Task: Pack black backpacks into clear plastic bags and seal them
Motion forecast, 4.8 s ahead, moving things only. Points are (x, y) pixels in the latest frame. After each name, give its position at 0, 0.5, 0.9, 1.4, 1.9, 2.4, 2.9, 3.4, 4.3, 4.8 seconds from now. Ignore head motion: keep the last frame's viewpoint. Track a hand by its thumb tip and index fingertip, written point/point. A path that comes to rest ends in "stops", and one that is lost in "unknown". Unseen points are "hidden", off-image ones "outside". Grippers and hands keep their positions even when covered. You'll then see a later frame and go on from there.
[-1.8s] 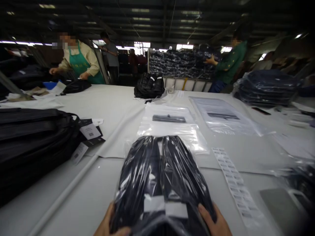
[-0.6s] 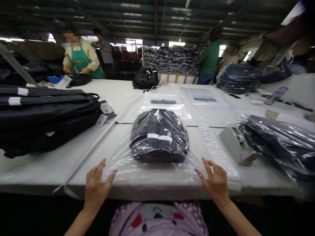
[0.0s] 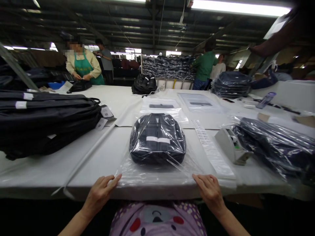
black backpack in clear plastic bag: (157, 141) (158, 138) (157, 136) (156, 137) (156, 138) (157, 137) (157, 137) stops
left hand: (115, 184)/(122, 177) (149, 159)/(158, 154) (147, 163)/(155, 161) (144, 167)/(153, 168) (149, 168)/(152, 167) (155, 187)/(156, 165) (153, 186)/(155, 169) (165, 159)/(169, 145) (163, 165)/(171, 151) (163, 162)/(168, 144)
right hand: (200, 182)/(193, 176) (172, 160)/(167, 156) (171, 161)/(165, 158) (172, 162)/(167, 161) (169, 164)/(167, 164) (172, 179)/(171, 172) (161, 155)/(155, 149) (165, 155)/(162, 144) (171, 175)/(170, 169) (169, 154)/(166, 155)

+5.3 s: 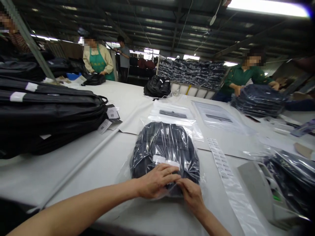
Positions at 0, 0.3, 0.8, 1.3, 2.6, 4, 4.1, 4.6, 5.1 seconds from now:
left hand: (168, 190)/(180, 179) (140, 209)/(146, 188) (143, 170)/(140, 183) unknown
right hand: (180, 183)/(175, 184) (180, 184)/(175, 181) (181, 179)/(177, 183) (177, 173)/(177, 179) (176, 172)/(177, 179) (215, 173)/(211, 182) (214, 173)/(211, 181) (215, 178)/(209, 168) (183, 190)/(174, 177)

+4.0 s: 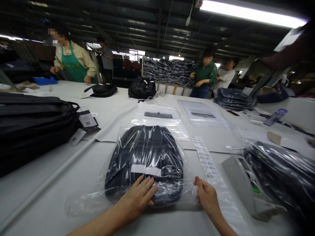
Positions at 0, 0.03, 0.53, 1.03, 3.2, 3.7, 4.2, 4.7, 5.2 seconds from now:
left hand: (150, 202)/(157, 188) (151, 202)/(157, 188) (153, 200)/(156, 186) (153, 204)/(157, 188) (152, 196)/(157, 188) (153, 199)/(157, 189) (153, 198)/(156, 188) (154, 199)/(156, 190) (143, 181)/(147, 177)
right hand: (198, 177)/(195, 186) (197, 177)/(195, 186) (194, 186)/(189, 176) (164, 204)/(155, 190) unknown

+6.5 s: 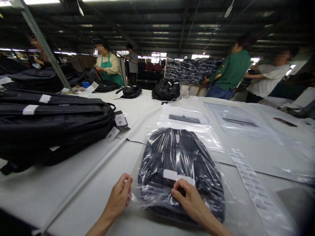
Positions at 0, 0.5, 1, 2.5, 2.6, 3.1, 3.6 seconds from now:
left hand: (133, 177)/(131, 186) (119, 180)/(116, 176) (158, 210)/(166, 192) unknown
right hand: (173, 190)/(176, 194) (173, 190)/(175, 193) (171, 190)/(174, 195) outside unknown

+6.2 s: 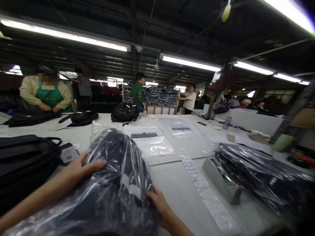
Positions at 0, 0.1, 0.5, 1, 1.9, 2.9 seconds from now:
black backpack in clear plastic bag: (108, 190) (108, 188) (121, 221) (136, 221) (158, 162) (158, 162)
strip of barcode labels: (200, 186) (200, 186) (200, 186) (200, 186) (200, 185) (200, 177)
left hand: (110, 162)/(104, 156) (129, 159)/(118, 148) (136, 203)/(134, 188) unknown
right hand: (146, 193)/(145, 191) (136, 199)/(135, 199) (172, 194)/(173, 189) (170, 205)/(176, 189) (204, 170)/(205, 172) (214, 163)/(214, 163)

